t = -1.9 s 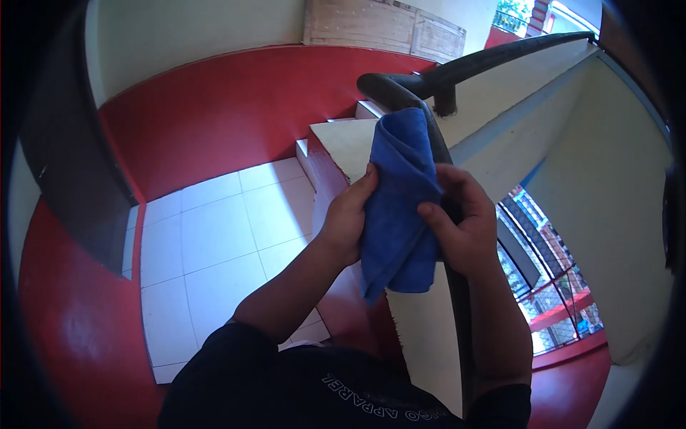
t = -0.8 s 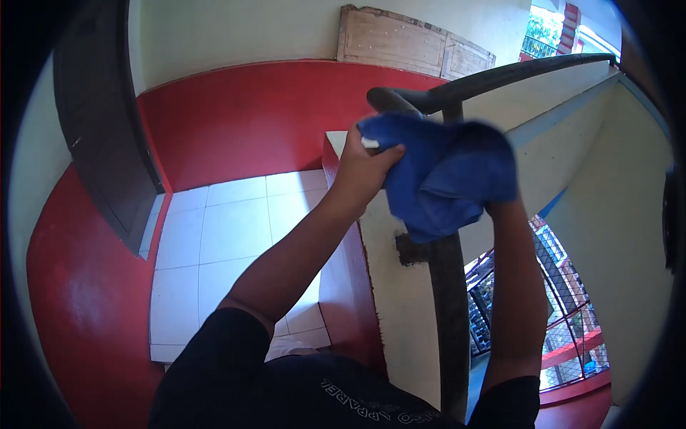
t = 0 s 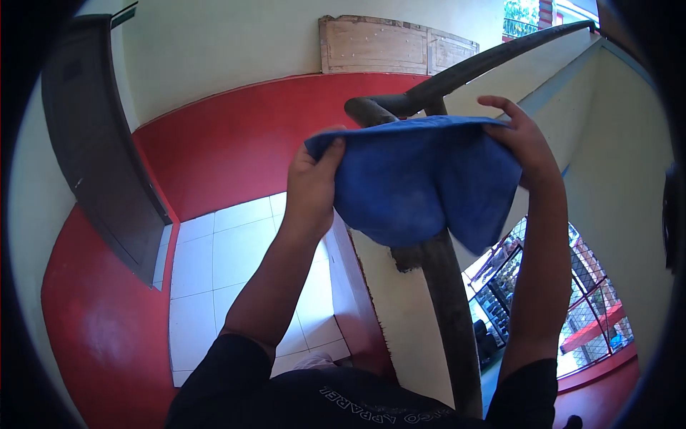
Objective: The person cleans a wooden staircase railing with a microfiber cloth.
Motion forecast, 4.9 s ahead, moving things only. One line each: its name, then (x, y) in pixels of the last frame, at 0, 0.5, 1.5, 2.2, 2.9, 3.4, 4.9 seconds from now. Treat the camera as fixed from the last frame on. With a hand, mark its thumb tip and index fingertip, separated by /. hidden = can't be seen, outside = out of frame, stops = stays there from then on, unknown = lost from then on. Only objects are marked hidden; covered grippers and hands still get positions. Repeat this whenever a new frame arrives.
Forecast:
blue microfiber cloth: (427, 180) (404, 169) (404, 176) (390, 223) (400, 234) (407, 248) (436, 338)
left hand: (337, 138)/(338, 131) (372, 173)/(362, 168) (389, 155)/(399, 162) (395, 240)/(393, 222) (411, 93)/(406, 90) (421, 109)/(414, 114) (419, 99)/(410, 110)
right hand: (482, 128)/(477, 103) (407, 141)/(418, 139) (381, 207)/(418, 141) (400, 197)/(407, 152) (410, 241)/(427, 176) (416, 254)/(441, 186) (439, 330)/(478, 300)

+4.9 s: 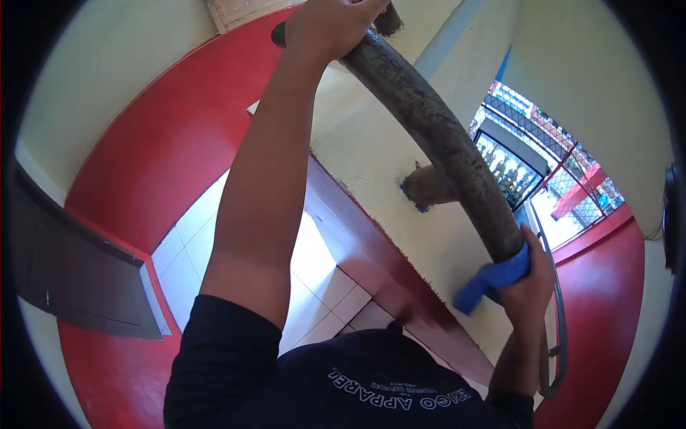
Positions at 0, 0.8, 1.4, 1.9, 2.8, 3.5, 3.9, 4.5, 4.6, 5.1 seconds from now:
blue microfiber cloth: (495, 277) (424, 171) (448, 216) (408, 208) (451, 239) (471, 279) (472, 280) (478, 310) (488, 329) (505, 407)
left hand: outside/(369, 12) outside/(372, 21) outside/(362, 7) outside/(364, 17) outside/(371, 12) outside outside outside outside/(364, 3) outside/(389, 22)
right hand: (494, 267)/(525, 222) (445, 154)/(464, 104) (438, 251)/(436, 226) (393, 243)/(388, 193) (453, 253)/(458, 217) (448, 307)/(464, 284) (473, 283)/(484, 261) (460, 332)/(473, 309) (476, 348)/(488, 330) (532, 418)/(531, 408)

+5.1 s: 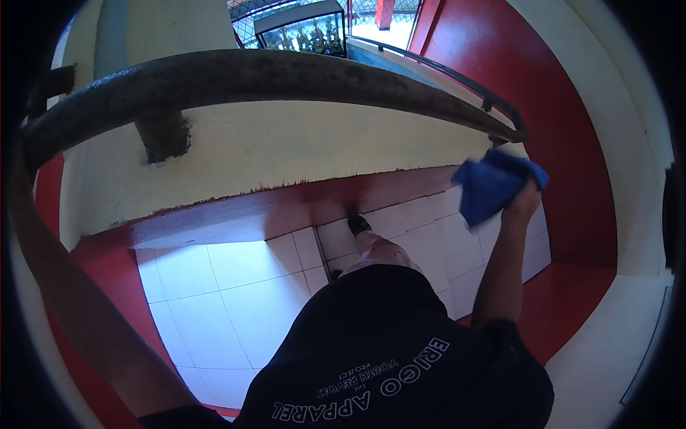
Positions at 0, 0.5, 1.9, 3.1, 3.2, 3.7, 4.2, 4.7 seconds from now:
blue microfiber cloth: (495, 184) (343, 130) (221, 111) (187, 46) (184, 22) (168, 57) (218, 48) (150, 57)
right hand: (532, 169)/(520, 161) (313, 165)/(318, 146) (221, 102)/(211, 30) (137, 2)/(153, 5) outside (141, 67)/(139, 82) (162, 102)/(157, 111) (121, 99)/(106, 95)

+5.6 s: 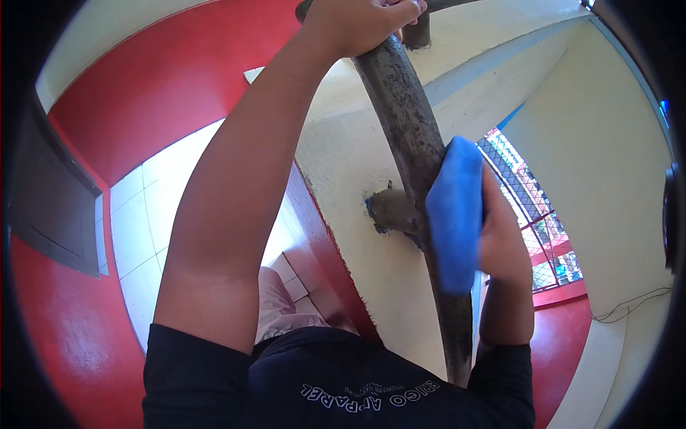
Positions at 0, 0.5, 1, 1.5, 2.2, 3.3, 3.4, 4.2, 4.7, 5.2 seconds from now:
blue microfiber cloth: (456, 214) (513, 166) (390, 143) (402, 138) (411, 148) (409, 214) (404, 209) (418, 223) (391, 53) outside
left hand: (418, 2)/(401, 17) (463, 203)/(467, 157) (297, 59)/(285, 34) (397, 100)/(396, 97) (411, 89)/(398, 121) (399, 295)/(391, 252) (381, 302)/(379, 261) (312, 199)/(338, 184) (323, 18)/(341, 3) outside
right hand: (436, 227)/(456, 158) (455, 180)/(555, 133) (451, 99)/(454, 56) (409, 106)/(402, 98) (440, 127)/(447, 99) (411, 265)/(461, 181) (414, 259)/(460, 183) (436, 264)/(473, 242) (409, 80)/(455, 118) (350, 26)/(427, 33)

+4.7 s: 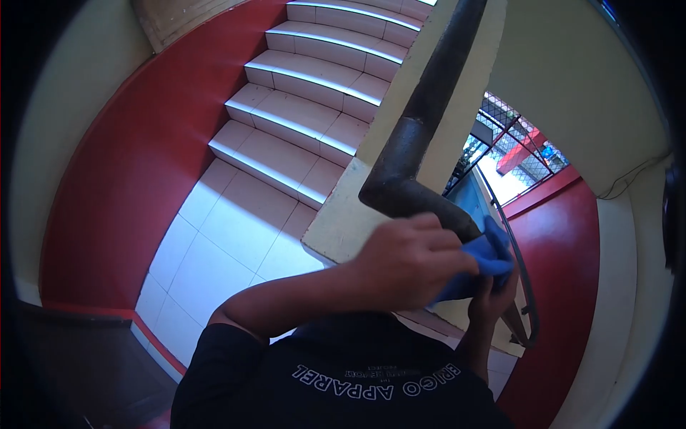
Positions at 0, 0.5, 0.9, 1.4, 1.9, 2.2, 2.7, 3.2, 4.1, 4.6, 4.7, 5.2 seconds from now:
blue microfiber cloth: (482, 263) (456, 229) (443, 218) (451, 241) (468, 197) (444, 199) (443, 200) (415, 169) (454, 86) (406, 131) (388, 142) (378, 171)
left hand: (448, 271)/(465, 267) (401, 227)/(416, 218) (404, 149)/(400, 123) (403, 194)/(406, 183) (440, 182)/(451, 131) (411, 262)/(460, 208) (416, 240)/(447, 220) (410, 88)/(425, 82) (468, 61)/(444, 33) (388, 119)/(388, 134) (374, 132)/(393, 147) (395, 150)/(429, 172)
right hand: (489, 269)/(501, 246) (454, 250)/(499, 227) (491, 266)/(504, 255) (473, 258)/(487, 254) (491, 245)/(522, 223) (437, 242)/(480, 213) (440, 247)/(486, 220) (434, 257)/(479, 222) (441, 246)/(485, 224) stops

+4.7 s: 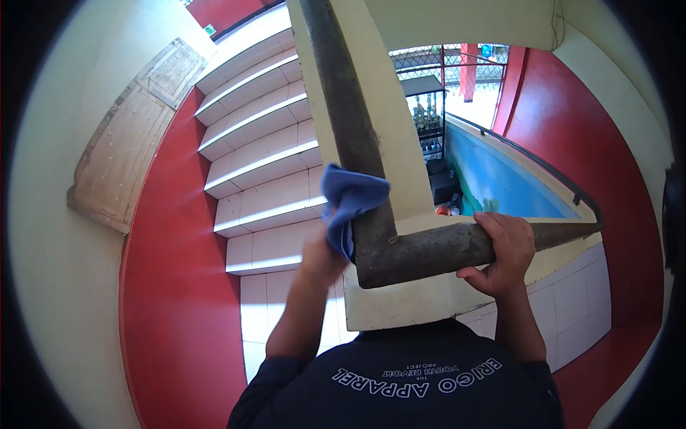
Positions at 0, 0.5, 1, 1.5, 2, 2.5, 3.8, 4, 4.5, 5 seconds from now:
blue microfiber cloth: (348, 204) (357, 243) (321, 275) (361, 226) (332, 305) (335, 336) (355, 275) (375, 253) (360, 264) (368, 248)
left hand: (329, 209)/(357, 202) (357, 215)/(401, 205) (353, 227)/(337, 199) (349, 223)/(352, 197) (328, 310)/(327, 275) (312, 323)/(331, 295) (336, 206)/(335, 174) (371, 154)/(372, 132) (421, 141)/(416, 109) (416, 139)/(413, 116)
right hand: (451, 271)/(481, 214) (451, 272)/(478, 215) (451, 269)/(479, 216) (450, 271)/(478, 217) (335, 334)/(368, 304) (360, 382)/(386, 367) (419, 286)/(454, 275) (340, 275)/(360, 250) (353, 297)/(436, 282) (422, 262)/(407, 229)

